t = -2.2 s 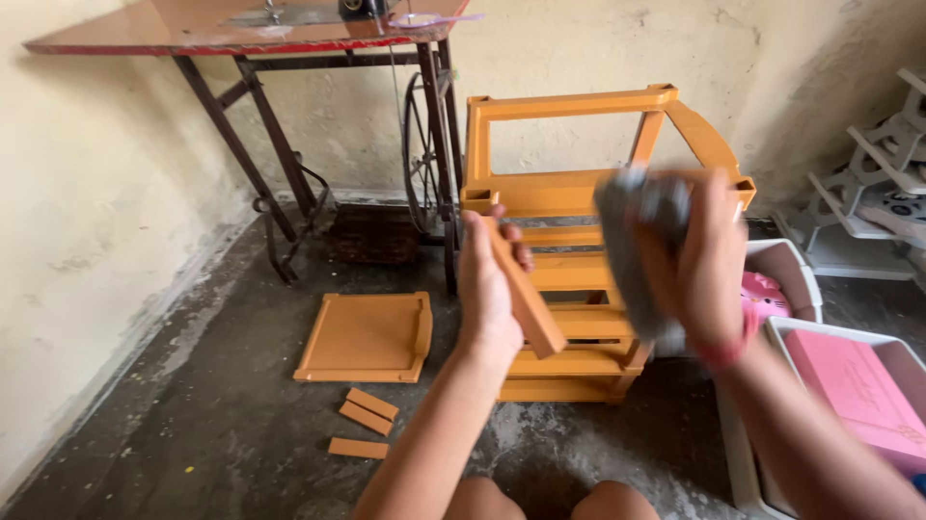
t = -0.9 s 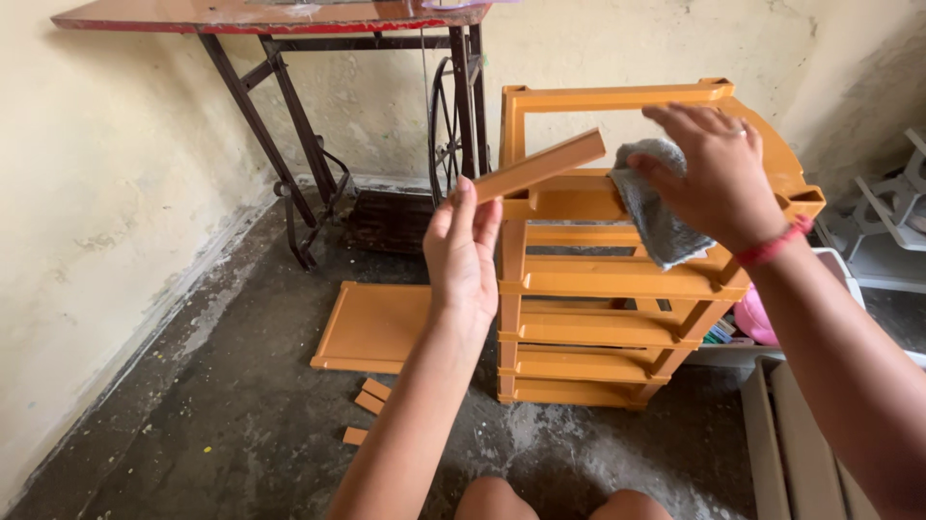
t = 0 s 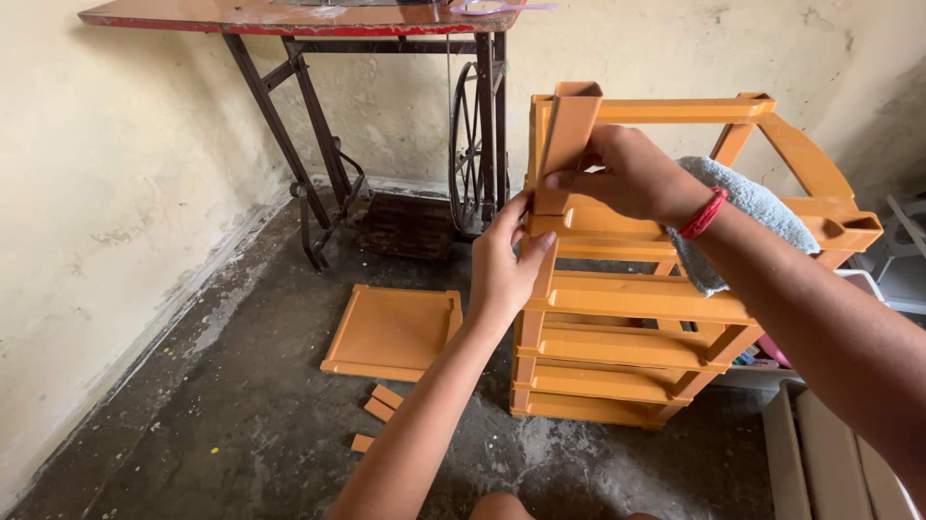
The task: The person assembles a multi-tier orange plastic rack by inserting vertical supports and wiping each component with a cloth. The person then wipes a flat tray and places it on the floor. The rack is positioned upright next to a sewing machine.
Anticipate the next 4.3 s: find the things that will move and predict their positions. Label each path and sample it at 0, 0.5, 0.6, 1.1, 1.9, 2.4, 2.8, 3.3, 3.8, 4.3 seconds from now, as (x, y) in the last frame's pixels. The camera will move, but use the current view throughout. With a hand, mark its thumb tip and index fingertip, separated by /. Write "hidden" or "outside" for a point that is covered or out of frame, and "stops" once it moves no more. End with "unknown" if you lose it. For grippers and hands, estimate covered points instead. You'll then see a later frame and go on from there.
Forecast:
orange plastic support post: (566, 147) (590, 140) (582, 144) (554, 145) (561, 142) stops
orange plastic support post: (388, 396) (388, 396) (388, 396) (388, 396) (388, 396) (388, 396) (388, 396) (408, 394) (400, 410) (389, 327)
left hand: (551, 232)/(534, 189) (582, 235)/(555, 192) (579, 227)/(557, 198) (550, 224)/(539, 185) (549, 220)/(535, 179) (433, 302)/(420, 272) (401, 406)/(400, 360) (412, 416)/(416, 394) (418, 418)/(418, 400) (409, 334)/(397, 331)
right hand: (554, 182)/(554, 163) (540, 180)/(546, 153) (535, 183)/(549, 170) (541, 183)/(563, 171) (544, 189)/(553, 172) (483, 271)/(489, 220) (413, 338)/(407, 300) (416, 340)/(412, 309) (430, 348)/(429, 320) (449, 345)/(446, 303)

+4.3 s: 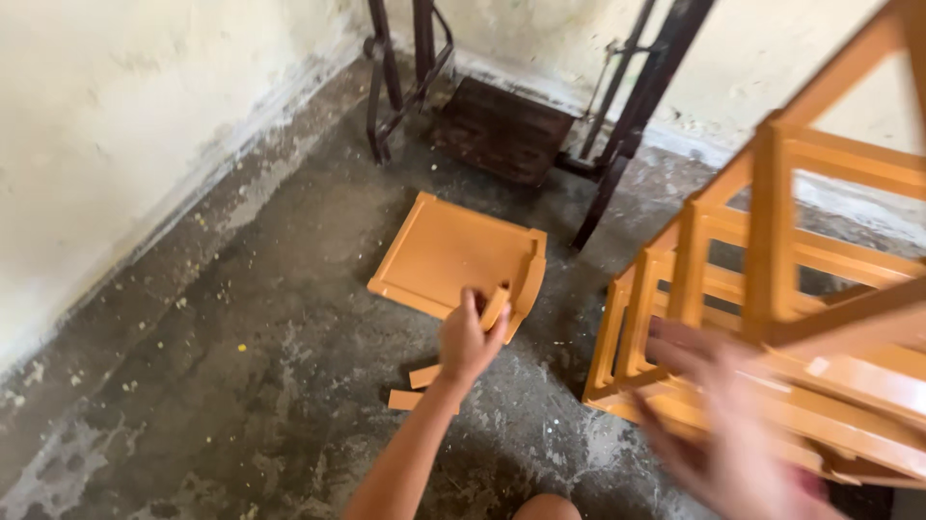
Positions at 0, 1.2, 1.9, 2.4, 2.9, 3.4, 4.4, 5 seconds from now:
orange plastic support post: (495, 306) hidden hidden hidden hidden hidden outside outside

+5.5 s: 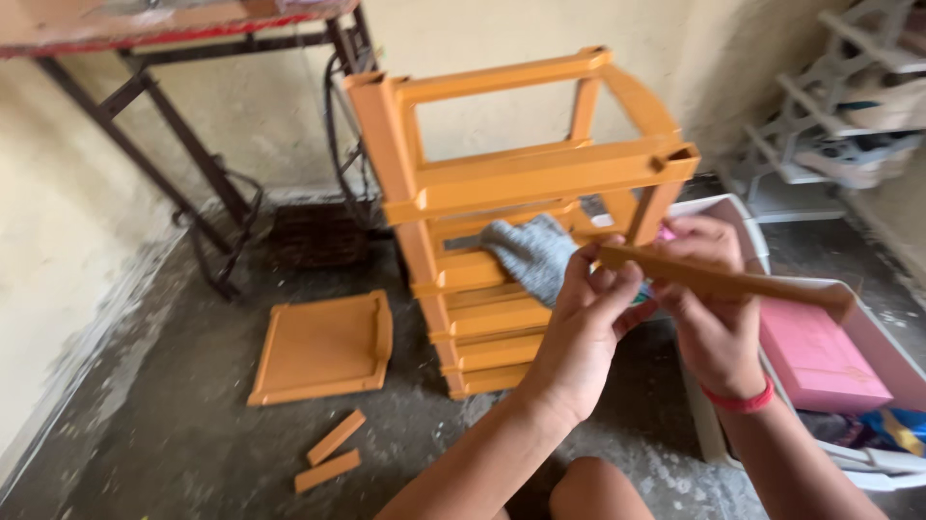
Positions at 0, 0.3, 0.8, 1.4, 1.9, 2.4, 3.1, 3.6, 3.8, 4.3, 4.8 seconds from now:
grey-blue cloth: (532, 253) (532, 253) (532, 253) (532, 253) (611, 237) (679, 223) (663, 231) (645, 239) (618, 282) (592, 288) (526, 332)
orange multi-tier plastic rack: (521, 224) (521, 224) (521, 224) (521, 224) (521, 224) (521, 224) (511, 214) (515, 217) (476, 216) (469, 231) (489, 213)
orange plastic support post: (721, 280) (766, 102) (693, 97) (684, 100) stops
left hand: (620, 265)/(612, 238) (622, 202)/(608, 137) (578, 210)/(563, 150) (573, 208)/(563, 151) (551, 209)/(559, 151) (457, 266)/(391, 251) (544, 288)/(488, 228) (472, 269)/(461, 254) (385, 241)/(354, 228) (568, 256)/(541, 247) (404, 250)/(381, 240)
right hand: (651, 286)/(658, 243) (724, 150)/(726, 130) (681, 145)/(672, 124) (681, 163)/(683, 150) (514, 284)/(515, 240) (694, 225)/(697, 179) (664, 201)/(683, 163) (628, 211)/(622, 167) (608, 255)/(589, 212) (560, 266)/(553, 242) (504, 284)/(486, 235)

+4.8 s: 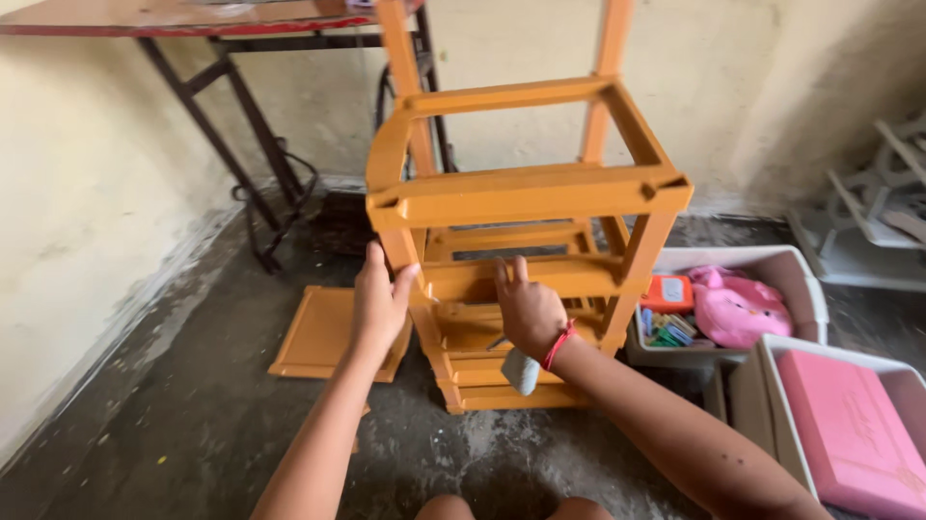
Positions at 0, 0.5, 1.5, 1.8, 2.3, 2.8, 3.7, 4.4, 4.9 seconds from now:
grey-blue cloth: (521, 367) (501, 362) (369, 377) (387, 388) (356, 376) (382, 350) (382, 395) (448, 473) (450, 415)
orange multi-tier plastic rack: (521, 238) (512, 259) (500, 301) stops
orange plastic support post: (333, 434) (333, 434) (350, 412) (375, 416) (332, 375) (360, 417) (369, 367) (365, 398) (409, 492)
left hand: (421, 265)/(401, 252) (410, 308)/(390, 285) (362, 412)/(351, 394) (377, 421)/(374, 409) (337, 361)/(359, 330) (376, 349)/(408, 305) (377, 352)/(427, 311) (378, 349)/(413, 320) (421, 372)/(479, 368)
right hand: (520, 313)/(510, 261) (524, 344)/(505, 314) (365, 382)/(363, 360) (379, 387)/(381, 366) (373, 390)/(368, 363) (384, 364)/(394, 357) (393, 391)/(399, 371) (448, 399)/(447, 368) (452, 375)/(455, 372)

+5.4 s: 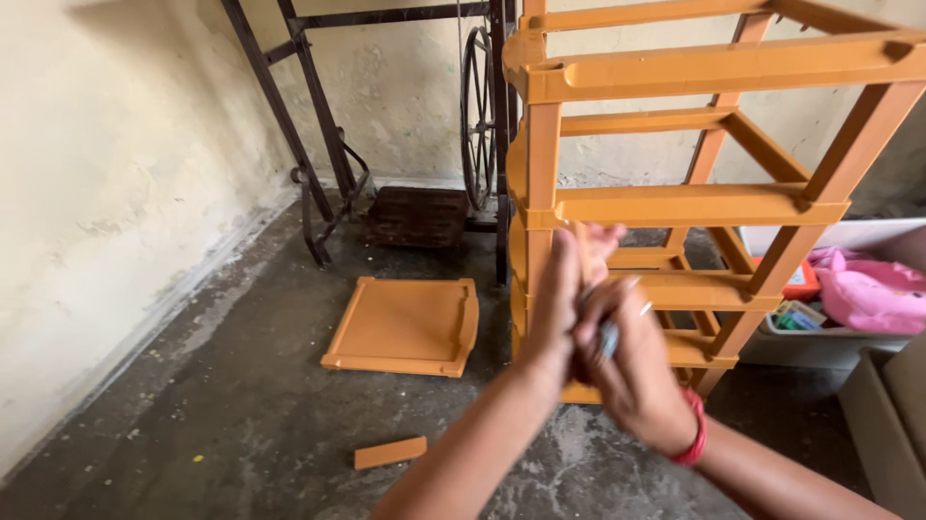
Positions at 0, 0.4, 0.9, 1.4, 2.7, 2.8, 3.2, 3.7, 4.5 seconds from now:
grey-blue cloth: (605, 332) (592, 352) outside stops
orange plastic support post: (583, 267) (530, 241) (534, 210) outside outside outside outside outside (560, 2)
left hand: (570, 231)/(607, 244) (473, 201)/(486, 194) (458, 172)/(475, 167) (564, 193)/(512, 135) (562, 222)/(518, 160) stops
right hand: (587, 321)/(594, 315) (683, 294)/(649, 268) (607, 330)/(594, 261) (596, 40)/(590, 23) (551, 24)/(545, 13) (557, 19)/(557, 4) (528, 31)/(552, 16) (536, 46)/(543, 44) (544, 62)/(552, 60)

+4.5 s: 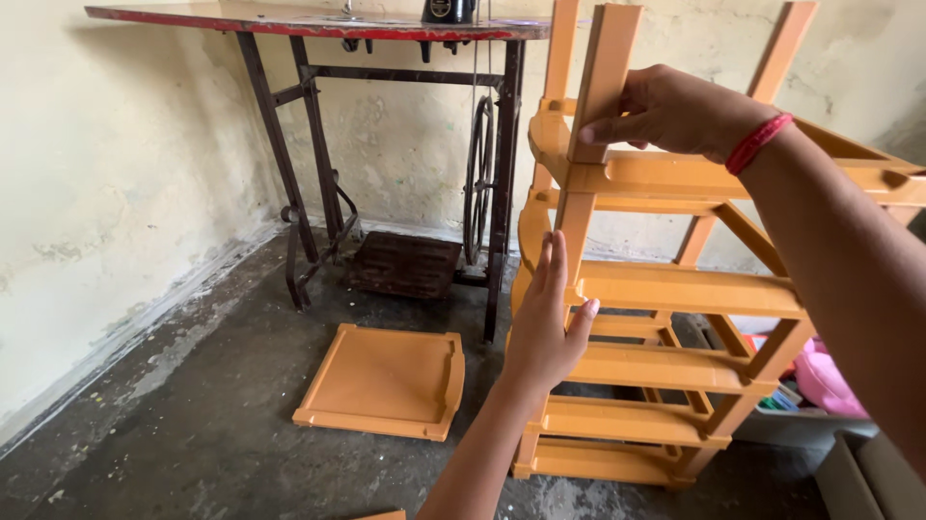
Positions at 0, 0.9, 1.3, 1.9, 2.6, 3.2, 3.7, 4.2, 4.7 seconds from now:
grey-blue cloth: outside outside outside (567, 422) (617, 427) (623, 402) (663, 411) (656, 390) (663, 394)
orange plastic support post: (382, 516) (382, 516) outside (483, 433) (638, 478) (657, 516) (679, 501) outside outside
left hand: (594, 298)/(552, 230) (442, 400)/(434, 362) outside/(398, 511) (486, 416)/(479, 417) (602, 363)/(656, 353) (590, 368)/(618, 367) (617, 375)/(622, 367) (623, 392)/(657, 397) (604, 359)/(638, 371)
right hand: (586, 137)/(588, 134) (565, 461)/(556, 427) outside (587, 438)/(583, 403) (611, 423)/(624, 394) (624, 423)/(644, 409) (650, 397)/(648, 387) (652, 417)/(649, 387) (636, 422)/(635, 389)

